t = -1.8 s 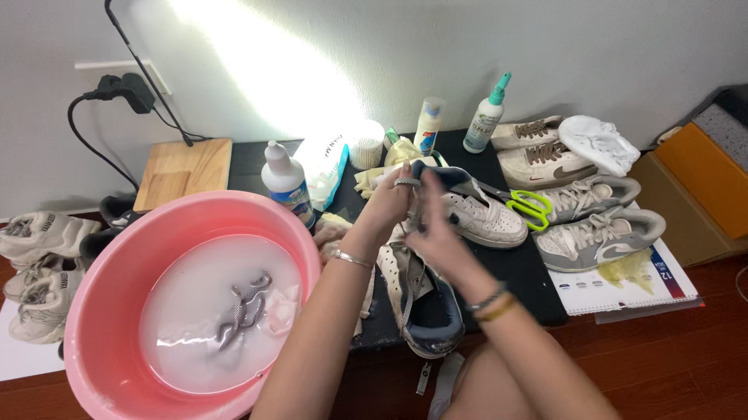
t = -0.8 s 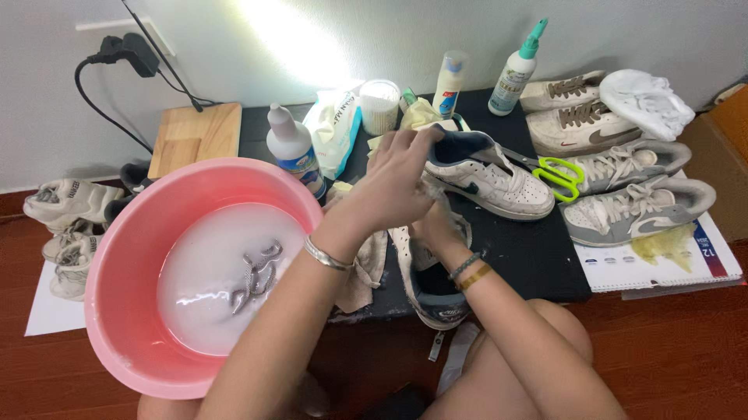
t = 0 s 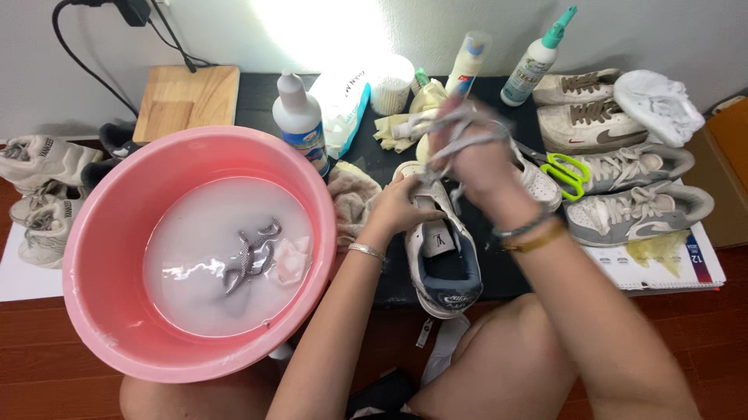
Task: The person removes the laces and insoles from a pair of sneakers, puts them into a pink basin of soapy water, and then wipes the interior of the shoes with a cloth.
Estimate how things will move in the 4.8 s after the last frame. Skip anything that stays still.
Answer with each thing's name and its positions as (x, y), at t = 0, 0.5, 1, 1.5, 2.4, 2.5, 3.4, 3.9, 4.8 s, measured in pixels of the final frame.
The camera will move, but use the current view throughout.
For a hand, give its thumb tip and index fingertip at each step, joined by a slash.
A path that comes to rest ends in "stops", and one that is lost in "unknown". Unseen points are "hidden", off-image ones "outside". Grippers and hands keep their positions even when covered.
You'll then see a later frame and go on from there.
grey and white patterned shoelace: (463, 138) (459, 201) (414, 292) (77, 158) (153, 169) (166, 182) (186, 254) (180, 231) (180, 231)
white and navy sneaker: (438, 243) (421, 238) stops
left hand: (438, 219)/(419, 176) (464, 268)/(469, 224) (350, 326)/(382, 318) outside/(6, 192) (115, 175)/(119, 168) (117, 186)/(121, 168) (49, 274)/(38, 240) (36, 282)/(31, 255) (275, 356)/(276, 338)
right hand: (445, 109)/(436, 121) (416, 154)/(431, 192) (375, 293)/(352, 272) (340, 385)/(283, 323) (146, 204)/(122, 156) (154, 189)/(150, 173) (177, 233)/(156, 233) (200, 197)/(194, 194) (459, 115)/(454, 91)

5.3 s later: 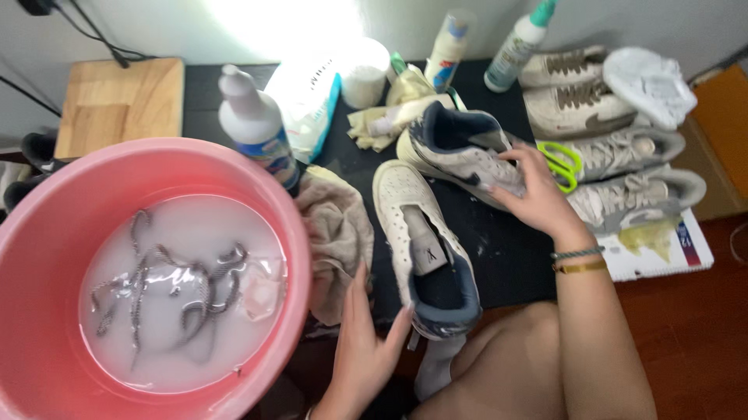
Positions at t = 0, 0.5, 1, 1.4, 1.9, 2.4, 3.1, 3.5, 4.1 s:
white and navy sneaker: (425, 251) (434, 246) (504, 204) (496, 199) stops
white and navy sneaker: (465, 157) (513, 142) (650, 141) (597, 147) (400, 323) (399, 305) (399, 277) (392, 257) (391, 251)
black insole with grey underside: hidden hidden hidden hidden (399, 317) (397, 333) (400, 242) stops
black insole with grey underside: (438, 287) (447, 282) (514, 231) (506, 232) stops
left hand: (409, 308)/(360, 260) (418, 264)/(391, 224) (492, 215)/(462, 180) (441, 264)/(444, 220) (347, 396)/(341, 362) (340, 401)/(356, 401) (390, 348)/(353, 314) (388, 300)/(361, 260) (389, 296)/(364, 257)
right hand: (495, 192)/(508, 157) (540, 180)/(562, 152) (681, 177)/(684, 163) (625, 209)/(646, 180) (462, 302)/(469, 289) (440, 283)/(424, 275) (432, 252)/(418, 227) (400, 287)/(394, 265) (394, 252)/(402, 241)

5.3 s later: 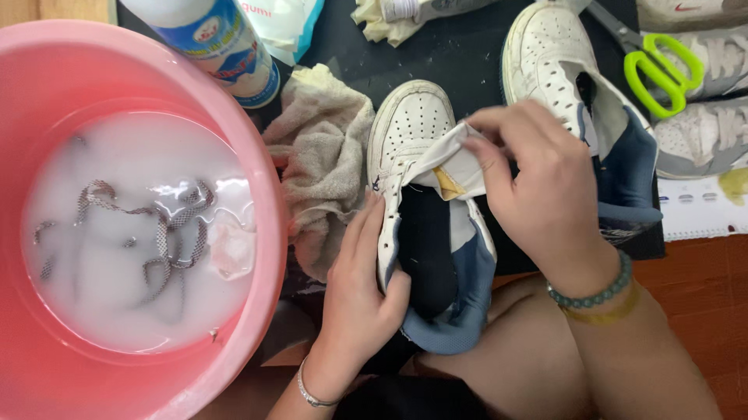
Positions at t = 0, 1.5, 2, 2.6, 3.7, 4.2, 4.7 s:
white and navy sneaker: (428, 216) (433, 209) (423, 202) (428, 200) (413, 206) (408, 201) (408, 211)
black insole with grey underside: (425, 247) (425, 247) (425, 247) (425, 247) (413, 213) (422, 221) (427, 240)
left hand: (394, 272)/(376, 200) (443, 263)/(443, 259) (439, 259)/(441, 236) (431, 249)/(440, 217) (372, 338)/(369, 309) (359, 349)/(369, 304) (387, 350)/(347, 292)
right hand: (468, 137)/(472, 125) (473, 164)/(471, 140) (471, 173)/(466, 151) (475, 172)/(473, 149) (400, 266)/(380, 249) (410, 278)/(382, 229) (426, 249)/(392, 252)

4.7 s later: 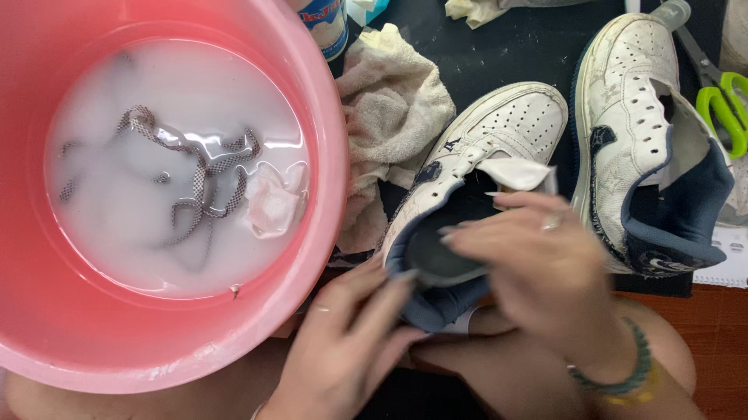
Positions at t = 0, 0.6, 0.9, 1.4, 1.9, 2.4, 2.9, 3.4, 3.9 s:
white and navy sneaker: (470, 198) (460, 206) (473, 178) (471, 172) (455, 182) (469, 203) stops
black insole with grey underside: (456, 233) (480, 236) (464, 256) (470, 314) (711, 356) (508, 359) (244, 149) (62, 77) (179, 70)
left hand: (423, 336)/(397, 270) (426, 341)/(430, 321) (437, 330)/(448, 301) (461, 325)/(467, 276) (477, 328)/(466, 289) (448, 380)/(478, 309) (178, 246)/(160, 133) outside outside
right hand: (486, 240)/(454, 238) (517, 250)/(501, 254) (487, 293)/(471, 295) (477, 409)/(483, 383) outside outside (368, 340)/(337, 333) unknown

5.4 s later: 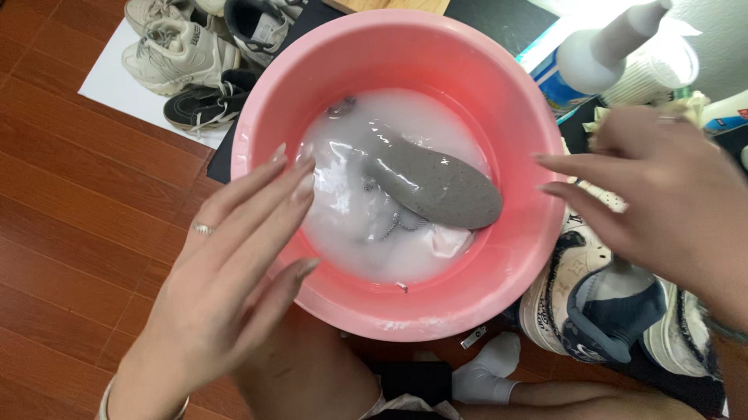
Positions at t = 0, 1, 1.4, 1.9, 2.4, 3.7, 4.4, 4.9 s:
white and navy sneaker: (678, 333) (678, 333) (678, 333) (685, 279) (695, 277) (640, 306) (636, 311) (646, 310)
left hand: (313, 263)/(305, 184) (491, 417)/(498, 403) outside/(580, 414) (719, 378)/outside (712, 393)/(728, 376) outside/(675, 397) (652, 418)/(677, 389) (651, 415)/(676, 386)
right hand: (563, 191)/(553, 163) (688, 185)/(698, 155) outside (715, 341)/(710, 326) outside (658, 371)/(658, 367) (638, 381)/(634, 364) (661, 388)/(651, 374)

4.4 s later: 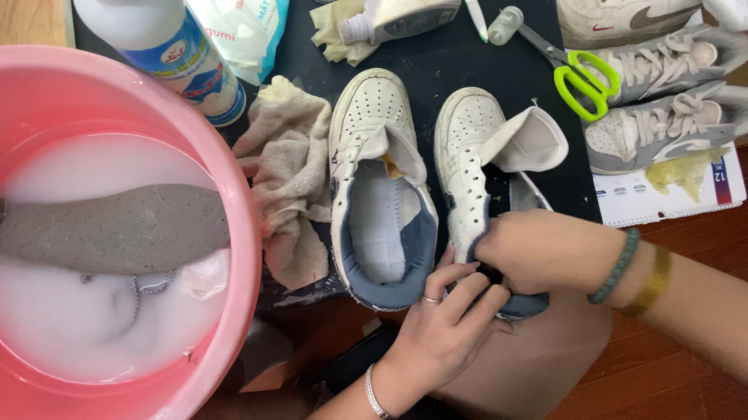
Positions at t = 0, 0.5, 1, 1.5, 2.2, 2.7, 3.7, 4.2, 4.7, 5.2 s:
black insole with grey underside: (498, 198) (498, 198) (498, 198) (498, 198) (498, 198) (498, 198) (498, 198) (510, 222) (525, 227) (526, 229)
left hand: (507, 327)/(507, 290) (504, 326)/(503, 288) (497, 330)/(500, 293) (500, 329)/(501, 293) (497, 325)/(493, 287) (499, 320)/(494, 283) (487, 311)/(510, 261) (479, 280)/(495, 256) (480, 285)/(500, 258) (485, 290)/(509, 253)
right hand: (504, 280)/(497, 263) (516, 283)/(506, 270) (499, 271)/(499, 263) (519, 287)/(498, 272) (508, 268)/(473, 253) (511, 265)/(466, 250) (524, 221)/(508, 200) (553, 279)/(555, 233) (498, 320)/(527, 288) (497, 319)/(528, 287)

